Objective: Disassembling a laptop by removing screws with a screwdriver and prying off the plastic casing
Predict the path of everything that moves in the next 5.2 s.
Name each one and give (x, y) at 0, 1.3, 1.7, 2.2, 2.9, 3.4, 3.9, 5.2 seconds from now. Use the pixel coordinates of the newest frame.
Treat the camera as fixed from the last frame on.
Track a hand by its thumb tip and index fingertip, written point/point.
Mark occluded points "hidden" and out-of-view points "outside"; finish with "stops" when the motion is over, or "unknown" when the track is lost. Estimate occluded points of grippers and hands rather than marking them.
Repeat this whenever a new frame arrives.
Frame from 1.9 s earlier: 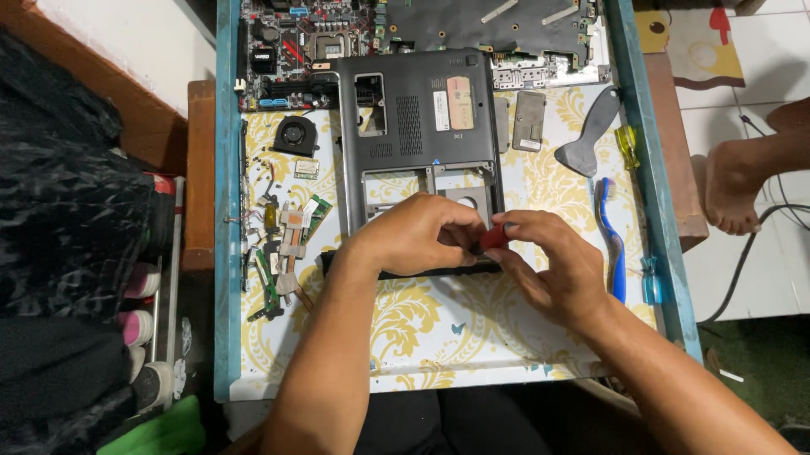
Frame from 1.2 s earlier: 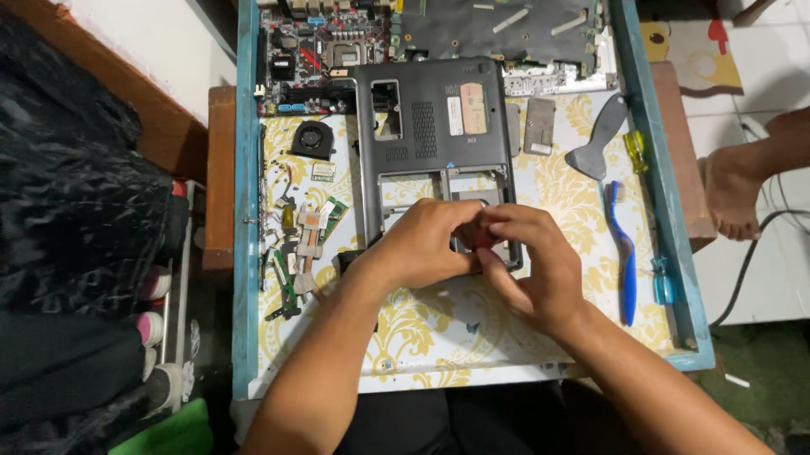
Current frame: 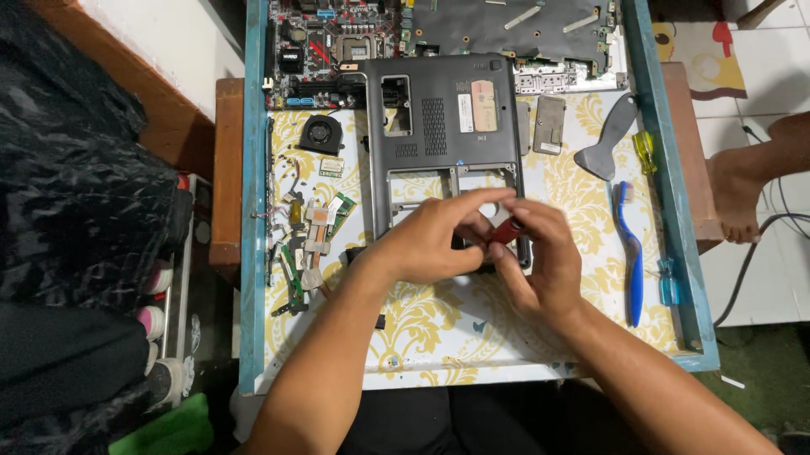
black laptop bottom casing with grey interior: (447, 166) (446, 163) (446, 163) (448, 162) (446, 164) (445, 163) (450, 164) (481, 132)
red-handled screwdriver: (502, 234) (489, 243) (488, 237) (492, 240) (492, 247) (494, 249) (581, 211) (575, 220)
left hand: (478, 255)/(517, 194) (481, 264)/(499, 234) (477, 257)/(493, 247) (476, 256)/(492, 245) (489, 268)/(487, 245) (482, 263)/(482, 245) (385, 160)/(368, 149) (375, 136)/(369, 107)
right hand: (497, 244)/(523, 205) (478, 262)/(502, 220) (490, 251)/(512, 214) (491, 253)/(506, 214) (484, 260)/(514, 223) (484, 261)/(504, 215) (583, 197)/(586, 156) (560, 198)/(547, 191)

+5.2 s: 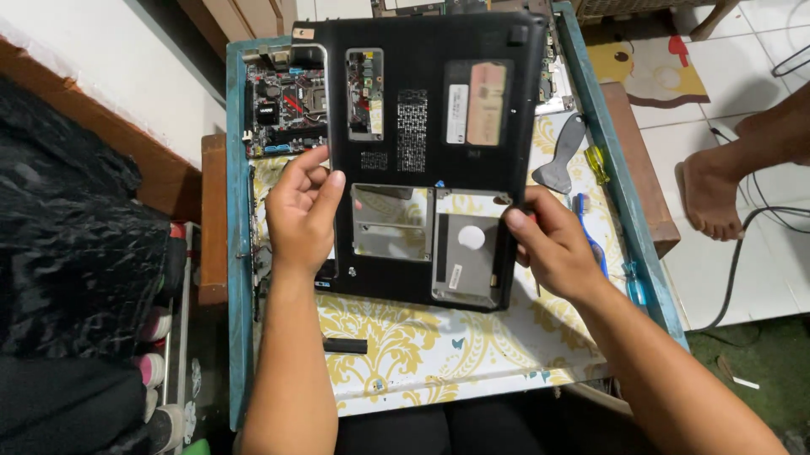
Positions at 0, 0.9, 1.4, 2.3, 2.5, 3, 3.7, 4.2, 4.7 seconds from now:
black laptop bottom casing with grey interior: (427, 164) (619, 122) (425, 190) (458, 229) (463, 234) stops
red-handled screwdriver: (530, 234) hidden hidden hidden (494, 250) (458, 266) (459, 265) (439, 290) (442, 292)
left hand: (338, 176)/(331, 151) (357, 189)/(375, 167) (342, 216)/(366, 188) (371, 210)/(357, 203) (377, 217)/(356, 213) (393, 221)/(384, 211) (450, 285)/(454, 272) (443, 306)/(449, 294) (450, 307)/(454, 292)
right hand: (514, 215)/(503, 210) (573, 230)/(585, 236) (468, 272)/(460, 265) (508, 293)/(478, 265) (492, 261)/(480, 224) (453, 274)/(459, 247) (451, 273)/(459, 247) (443, 300)/(439, 281) (432, 314)/(435, 289)

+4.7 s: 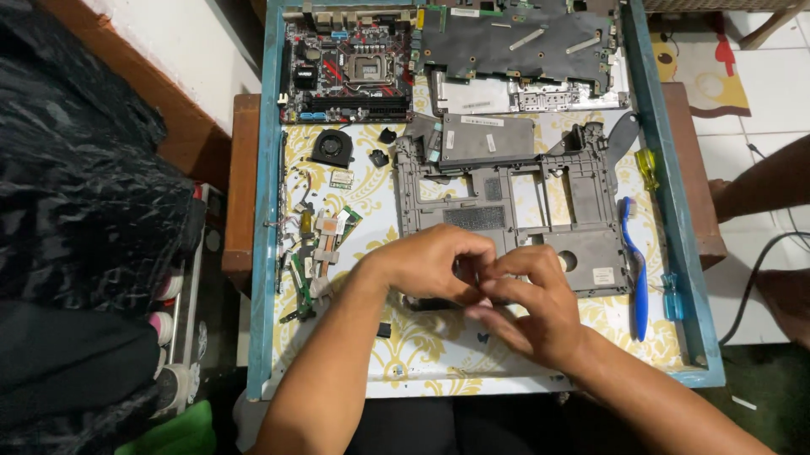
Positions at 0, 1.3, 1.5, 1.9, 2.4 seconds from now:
red-handled screwdriver: (487, 286) (490, 279) (495, 274) stops
right hand: (472, 307)/(482, 282) (490, 295)/(492, 263) (495, 285)/(506, 246) (498, 283)/(513, 246) (502, 286)/(512, 247)

